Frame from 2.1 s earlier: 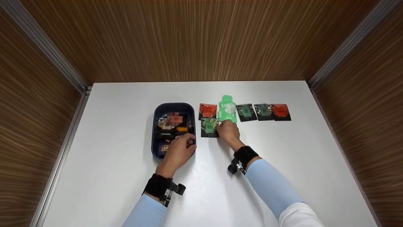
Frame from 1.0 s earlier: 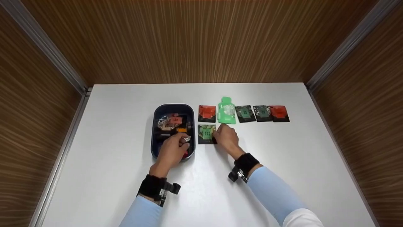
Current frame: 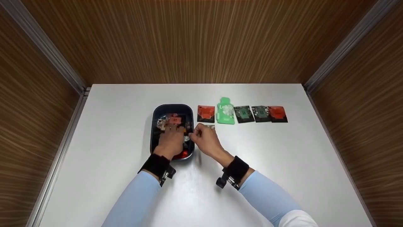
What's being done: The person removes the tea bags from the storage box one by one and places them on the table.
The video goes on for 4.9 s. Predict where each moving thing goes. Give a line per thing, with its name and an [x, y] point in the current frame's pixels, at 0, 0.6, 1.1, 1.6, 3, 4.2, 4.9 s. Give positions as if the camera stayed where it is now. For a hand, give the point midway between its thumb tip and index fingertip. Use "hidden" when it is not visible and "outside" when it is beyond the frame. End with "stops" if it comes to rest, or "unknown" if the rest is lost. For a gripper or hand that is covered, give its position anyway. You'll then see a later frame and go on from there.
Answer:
white tea bag: [186, 138] [184, 134] [190, 126] [195, 126] [228, 134] [226, 134] [230, 132]
salmon red tea bag: hidden hidden hidden hidden [169, 145] hidden [177, 144]
left hand: [184, 134] [187, 135] [195, 129] [193, 122] [205, 136] [188, 130] [177, 139]
right hand: [196, 134] [197, 135] [195, 126] [204, 128] [237, 134] [235, 130] [200, 130]

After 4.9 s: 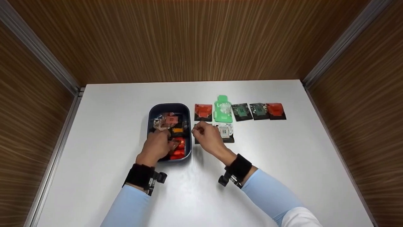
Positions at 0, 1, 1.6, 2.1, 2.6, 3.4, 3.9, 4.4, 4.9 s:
salmon red tea bag: [174, 144] [171, 126] [191, 126] [200, 127] [213, 133] [246, 133] [243, 132] stops
left hand: [174, 139] [170, 124] [192, 117] [197, 125] [205, 127] [204, 134] [202, 134] [196, 133] [165, 119]
right hand: [198, 129] [194, 133] [197, 132] [207, 129] [223, 131] [257, 132] [255, 133] [256, 132] [236, 123]

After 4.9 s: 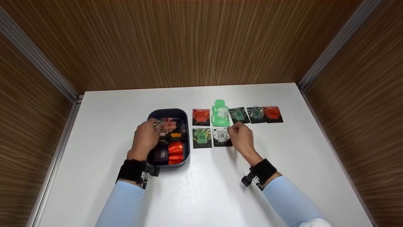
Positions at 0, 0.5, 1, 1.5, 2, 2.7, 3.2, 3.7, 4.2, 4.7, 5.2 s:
dark salmon red tea bag: [170, 125] [172, 125] [175, 122] [171, 118] [180, 126] [201, 136] [221, 140] [256, 133] stops
left hand: [163, 124] [171, 122] [173, 119] [170, 116] [180, 125] [201, 139] [212, 144] [218, 159] [216, 163] stops
right hand: [233, 127] [190, 125] [185, 128] [189, 128] [191, 125] [210, 136] [232, 138] [267, 132] [269, 133] [271, 135] [272, 131]

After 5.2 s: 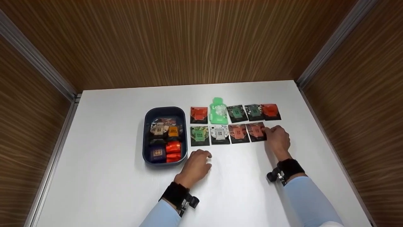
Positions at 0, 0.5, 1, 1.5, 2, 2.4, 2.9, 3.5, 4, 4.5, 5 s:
beige tea bag: [158, 130] [158, 130] [158, 128] [158, 127] [159, 123] [161, 123] [170, 125] [188, 125] [191, 131] [205, 131] [247, 129]
left hand: [214, 159] [204, 142] [173, 129] [172, 136] [169, 133] [171, 132] [173, 129] [193, 136] [186, 126] [195, 135] [195, 137]
right hand: [270, 129] [232, 126] [195, 131] [188, 134] [189, 137] [189, 138] [188, 136] [194, 132] [202, 133] [216, 131] [257, 128]

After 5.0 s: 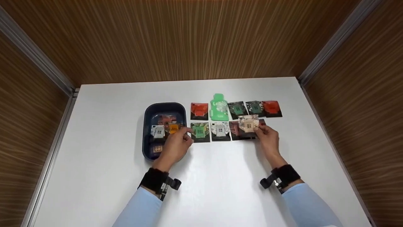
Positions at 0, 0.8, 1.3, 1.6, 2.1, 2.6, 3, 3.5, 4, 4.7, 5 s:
beige tea bag: [249, 126] [276, 127] stops
orange and black tea bag: [174, 128] [174, 128] [174, 128] [174, 128] [174, 128] [174, 128] [174, 128] [175, 128] [173, 125] [169, 129] [178, 135]
left hand: [196, 134] [194, 135] [194, 135] [194, 135] [186, 131] [170, 121] [171, 125] [180, 125] [172, 120] [172, 122] [180, 128]
right hand: [258, 125] [287, 126] [286, 129] [288, 127] [264, 122] [210, 124] [187, 127] [185, 128] [187, 129] [188, 126] [188, 131]

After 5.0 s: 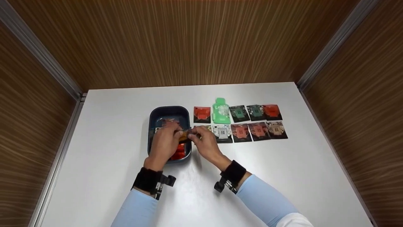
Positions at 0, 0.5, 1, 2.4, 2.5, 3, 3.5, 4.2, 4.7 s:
orange and black tea bag: [183, 135] [199, 135] [208, 154] [203, 154] [203, 155] [199, 159] stops
pale grey tea bag: [157, 131] [157, 131] [157, 131] [157, 131] [157, 131] [162, 130] [170, 127] [174, 122] [178, 125]
left hand: [185, 130] [193, 133] [195, 145] [195, 147] [195, 146] [177, 135] [173, 130] [173, 123] [178, 121]
right hand: [192, 133] [209, 134] [218, 152] [216, 153] [216, 153] [207, 143] [190, 139] [192, 141] [192, 134]

